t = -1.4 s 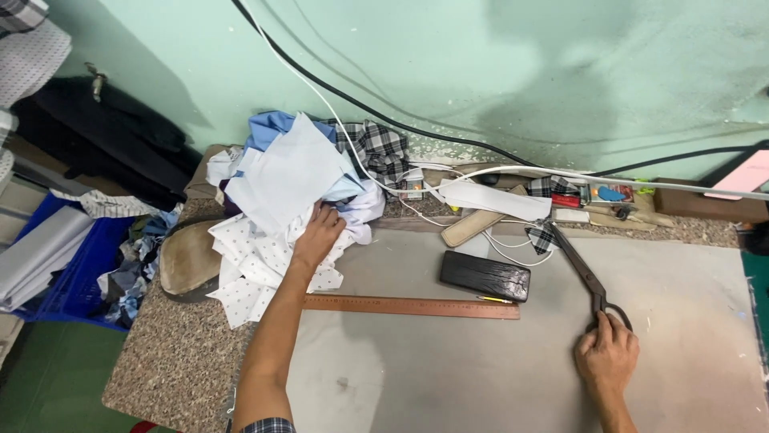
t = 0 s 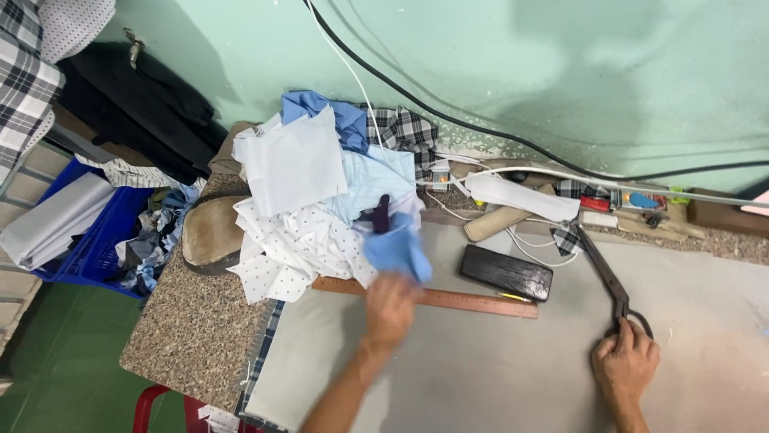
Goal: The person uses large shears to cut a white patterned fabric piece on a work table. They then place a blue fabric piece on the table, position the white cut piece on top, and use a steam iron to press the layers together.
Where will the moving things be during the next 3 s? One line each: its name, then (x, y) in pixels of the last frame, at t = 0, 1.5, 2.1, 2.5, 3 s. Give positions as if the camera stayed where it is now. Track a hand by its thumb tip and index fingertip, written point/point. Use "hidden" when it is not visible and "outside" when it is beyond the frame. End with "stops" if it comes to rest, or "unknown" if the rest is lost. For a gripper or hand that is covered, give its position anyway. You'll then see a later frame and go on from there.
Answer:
light blue fabric piece: (398, 250) (405, 367) (400, 385) (401, 389) (401, 374)
small white rectangular fabric piece: (499, 242) (499, 242) (499, 242) (489, 242) (503, 362)
left hand: (410, 293)/(418, 288) (408, 409)/(390, 374) (446, 402)/(423, 371) (447, 401)/(424, 369) (479, 424)/(437, 390)
right hand: (618, 341)/(622, 317) outside (538, 250)/(528, 243) (501, 247)/(503, 250) (544, 369)/(522, 367)

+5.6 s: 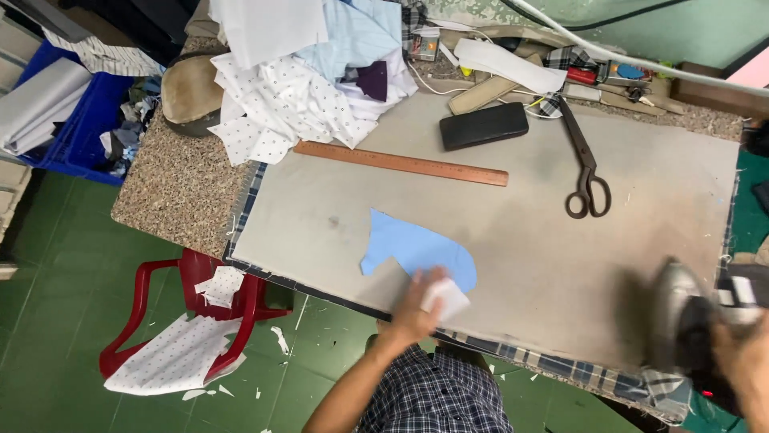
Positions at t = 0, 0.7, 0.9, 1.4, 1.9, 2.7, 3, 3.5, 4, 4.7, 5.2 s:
small white rectangular fabric piece: (446, 298) (311, 236) (308, 237) (306, 236) (302, 238) (287, 282) (310, 307) (398, 280) (397, 285) (307, 296) (299, 279)
steam iron: (694, 331) (392, 255) (371, 239) (404, 264) (457, 280) (521, 250) (601, 247) (581, 275) stops
left hand: (440, 298)/(444, 274) (303, 236)/(308, 230) (300, 239)/(303, 233) (298, 237)/(303, 230) (295, 237)/(302, 231) (273, 285)/(274, 277) (297, 313)/(301, 305) (391, 276)/(394, 256) (387, 278)/(388, 261) (291, 292)/(305, 273) (284, 282)/(286, 289)
right hand: (702, 320)/(748, 299) (385, 249)/(404, 236) (365, 227)/(385, 219) (393, 243)/(419, 242) (449, 257)/(474, 257) (497, 228)/(525, 228) (586, 218)/(613, 226) (484, 257)/(490, 236) (459, 257)/(468, 239) (406, 327)/(413, 340) unknown

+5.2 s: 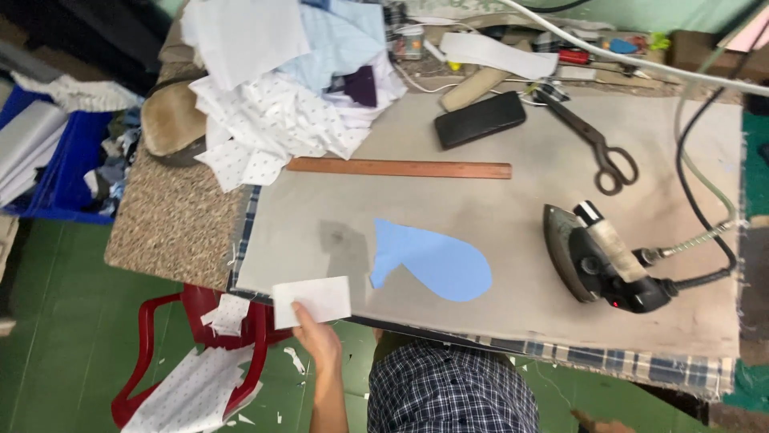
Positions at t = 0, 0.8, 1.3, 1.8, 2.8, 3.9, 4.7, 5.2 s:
small white rectangular fabric piece: (311, 301) (421, 289) (443, 300) (454, 312) (394, 319) (409, 324) (444, 262) (441, 255)
left hand: (296, 306)/(299, 312) (407, 281)/(418, 276) (420, 285)/(425, 288) (452, 317)/(450, 329) (390, 325)/(400, 326) (381, 317)/(387, 314) (450, 291)/(450, 273) (450, 284)/(448, 284)

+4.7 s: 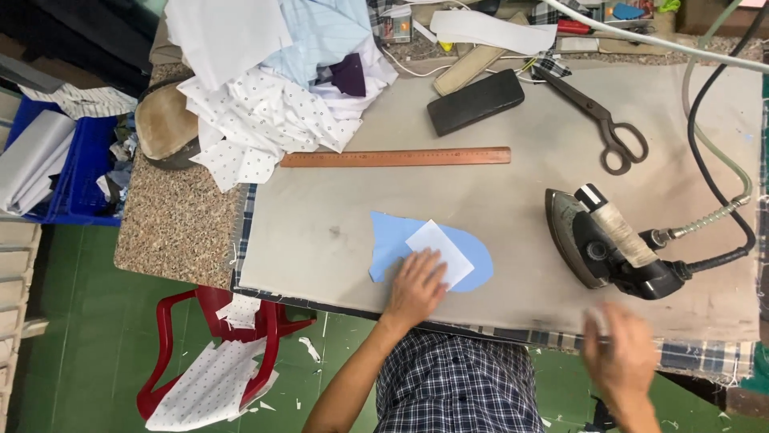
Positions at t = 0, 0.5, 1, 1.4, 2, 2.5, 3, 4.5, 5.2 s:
small white rectangular fabric piece: (440, 253) (436, 246) (456, 256) (439, 254) (437, 250) (441, 251) (441, 252) (437, 251) (433, 249)
steam iron: (607, 243) (607, 243) (607, 243) (607, 243) (607, 243) (596, 242) (566, 285) (514, 293) (501, 282)
left hand: (447, 282)/(445, 264) (446, 275)/(444, 275) (471, 299)/(467, 270) (458, 299)/(454, 264) (467, 292)/(457, 257) (474, 292)/(468, 257) (469, 300)/(472, 264) (458, 304)/(462, 272) (451, 286)/(435, 253)
right hand: (583, 315)/(596, 302) (607, 280)/(652, 254) (605, 284)/(652, 251) (605, 285)/(652, 252) (606, 285)/(652, 251) (582, 216)/(608, 205) (555, 269)/(575, 248) (502, 298)/(513, 270) (488, 284)/(502, 266)

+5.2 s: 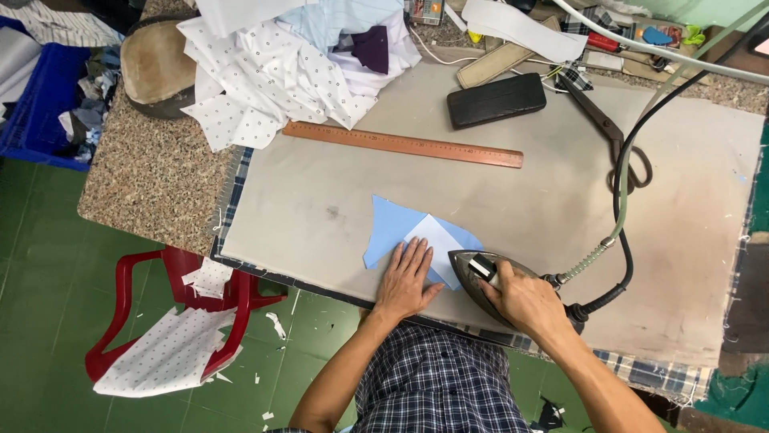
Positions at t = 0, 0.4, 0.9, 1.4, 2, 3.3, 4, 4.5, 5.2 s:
steam iron: (499, 286) (483, 270) (452, 245) (440, 245) (450, 263) (442, 260) (432, 246) stops
left hand: (446, 284)/(434, 248) (440, 272)/(423, 243) (395, 253)/(369, 233) (349, 239)/(319, 228) (345, 239)/(319, 229) stops
right hand: (486, 287)/(500, 271) (468, 268)/(484, 256) (428, 240)/(448, 234) (420, 236)/(431, 214) (427, 245)/(453, 236) (424, 248)/(451, 241) (411, 233)/(438, 229) stops

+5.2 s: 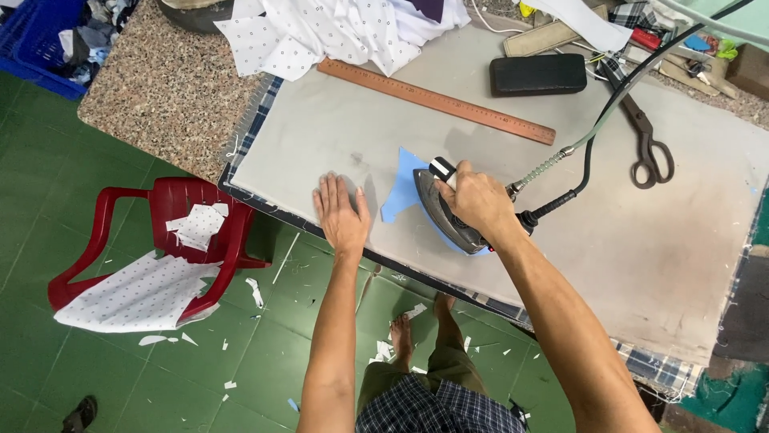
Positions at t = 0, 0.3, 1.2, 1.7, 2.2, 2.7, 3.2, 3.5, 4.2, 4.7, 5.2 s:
steam iron: (457, 208) (458, 207) (439, 180) (464, 209) (491, 251) (473, 232) (456, 210) (448, 199) (438, 188) (433, 182) (451, 197)
left hand: (358, 189)/(339, 177) (358, 189)/(340, 177) (522, 262)/(486, 237) (525, 301)/(518, 288) unknown
right hand: (438, 186)/(462, 186) (441, 187)/(462, 184) (410, 167)/(430, 156) (439, 187)/(459, 181) (472, 233)/(493, 229) (458, 215)/(484, 208) (438, 194)/(461, 186) (430, 186)/(453, 178) (415, 173)/(439, 165) (407, 164)/(431, 154) (427, 171)/(449, 164)

